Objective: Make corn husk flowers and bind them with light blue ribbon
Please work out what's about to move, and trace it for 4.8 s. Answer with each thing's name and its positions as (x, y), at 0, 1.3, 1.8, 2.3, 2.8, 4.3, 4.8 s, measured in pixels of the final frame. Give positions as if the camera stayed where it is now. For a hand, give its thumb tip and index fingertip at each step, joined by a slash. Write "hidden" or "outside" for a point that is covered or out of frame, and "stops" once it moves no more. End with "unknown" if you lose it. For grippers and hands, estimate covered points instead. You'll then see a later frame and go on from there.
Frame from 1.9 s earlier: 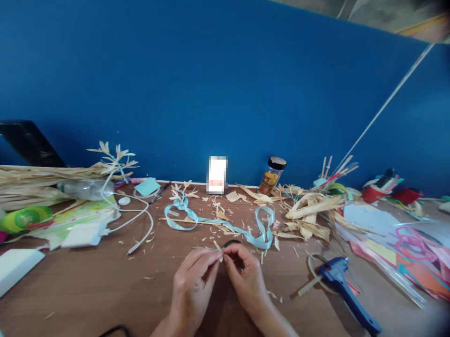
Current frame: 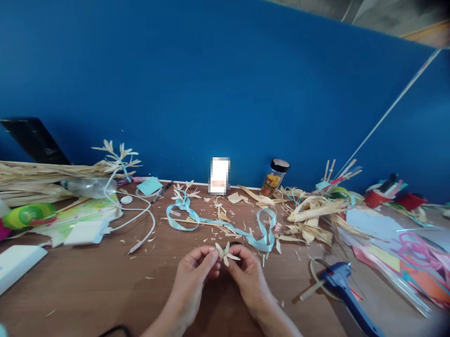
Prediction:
left hand: (219, 252)/(220, 257) (219, 253)/(218, 256) (220, 254)/(220, 253) (221, 256)/(217, 251) (225, 258)/(221, 252) (223, 254)/(225, 252) (219, 252)/(222, 251)

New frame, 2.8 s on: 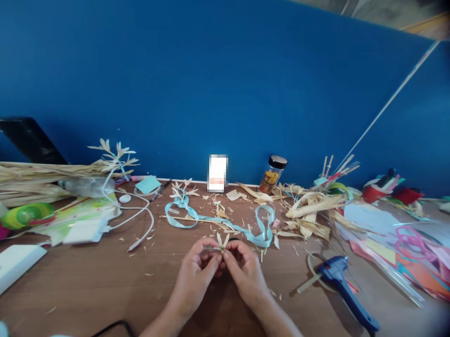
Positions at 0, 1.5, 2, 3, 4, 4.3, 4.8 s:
right hand: (225, 252)/(223, 252) (226, 251)/(226, 248) (223, 257)/(223, 251) (227, 250)/(226, 253) (225, 258)/(227, 249) (225, 258)/(227, 249) (223, 262)/(225, 249)

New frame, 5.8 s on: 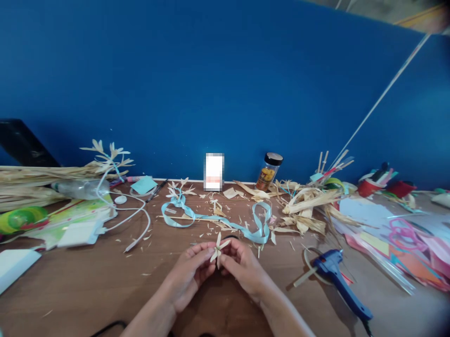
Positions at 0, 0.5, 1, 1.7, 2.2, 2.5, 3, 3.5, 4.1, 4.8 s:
small corn husk flower: (218, 249) (220, 244) (219, 244) (222, 257) (221, 251) (221, 253) (220, 253) (220, 249) (218, 250) (222, 246)
left hand: (215, 250)/(216, 245) (218, 252)/(220, 245) (220, 250)/(220, 252) (224, 263)/(222, 266) (222, 257)/(224, 267) (224, 261)/(225, 268) (223, 259)/(224, 263) (224, 257)/(228, 259) (222, 256)/(224, 257) (220, 254)/(222, 252)
right hand: (219, 256)/(218, 249) (221, 250)/(222, 252) (219, 251)/(221, 250) (224, 262)/(223, 258) (224, 256)/(227, 254) (223, 260)/(225, 257) (223, 261)/(225, 251) (226, 250)/(227, 252) stops

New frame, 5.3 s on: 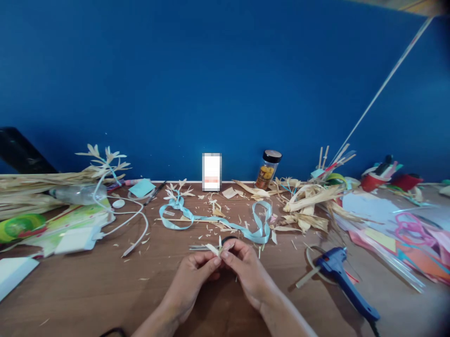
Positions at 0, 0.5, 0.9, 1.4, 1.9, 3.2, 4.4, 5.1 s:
small corn husk flower: (217, 250) (215, 253) (217, 252) (220, 251) (218, 252) (218, 252) (227, 267) (234, 279)
left hand: (222, 259)/(225, 263) (221, 261)/(223, 270) (216, 259)/(222, 258) (219, 260)/(226, 259) (218, 261)/(227, 258) (221, 261)/(220, 276) (223, 271)/(227, 281) (229, 278)/(235, 288)
right hand: (223, 252)/(225, 253) (223, 256)/(224, 256) (225, 257)/(225, 247) (226, 246)/(226, 251) (223, 248)/(224, 252) (225, 253)/(225, 253) (231, 245)/(232, 258) (227, 262)/(230, 265)

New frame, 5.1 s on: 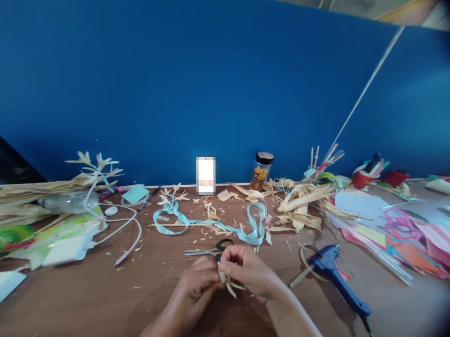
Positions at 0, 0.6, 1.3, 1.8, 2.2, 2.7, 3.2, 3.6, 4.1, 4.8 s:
small corn husk flower: (228, 282) (211, 253) (209, 255) (209, 254) (209, 251) (208, 248) (199, 240) (186, 235) (186, 237) (190, 239)
left hand: (223, 281)/(229, 292) (212, 262)/(213, 276) (213, 264)/(214, 272) (211, 263)/(213, 271) (213, 261)/(217, 266) (212, 259)/(215, 262) (202, 251)/(206, 246) (190, 246)/(193, 240) (191, 247)/(193, 241) (194, 248)/(198, 243)
right hand: (219, 265)/(223, 269) (217, 256)/(216, 258) (215, 259)/(215, 259) (214, 260)/(214, 259) (214, 256)/(214, 254) (215, 255)/(214, 251) (233, 237)/(229, 232) (297, 281)/(291, 270) unknown

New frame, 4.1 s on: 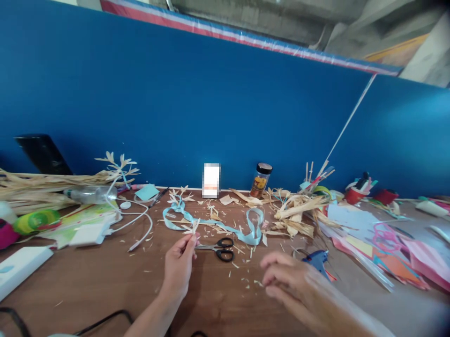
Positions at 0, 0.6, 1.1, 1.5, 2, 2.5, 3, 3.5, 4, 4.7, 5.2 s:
small corn husk flower: (193, 229) (196, 231) (196, 233) (199, 233) (198, 234) (198, 233) (206, 233) (202, 232) (197, 230) (187, 227) (174, 223)
black-handled scissors: (217, 248) (217, 248) (217, 248) (217, 248) (217, 248) (217, 248) (217, 248) (217, 248) (217, 248) (211, 247) (231, 256)
corn husk strip: (276, 233) hidden hidden hidden hidden (272, 232) (238, 226) (215, 240) (223, 239) (212, 238) (195, 232)
left hand: (198, 236)/(199, 234) (200, 238)/(203, 237) (199, 238)/(204, 247) (201, 239)/(206, 244) (203, 240)/(202, 238) (204, 240)/(202, 238) (209, 242)/(214, 241) (206, 241)/(209, 237) (202, 238)/(204, 235) (195, 235)/(194, 232) (181, 230)/(180, 227)

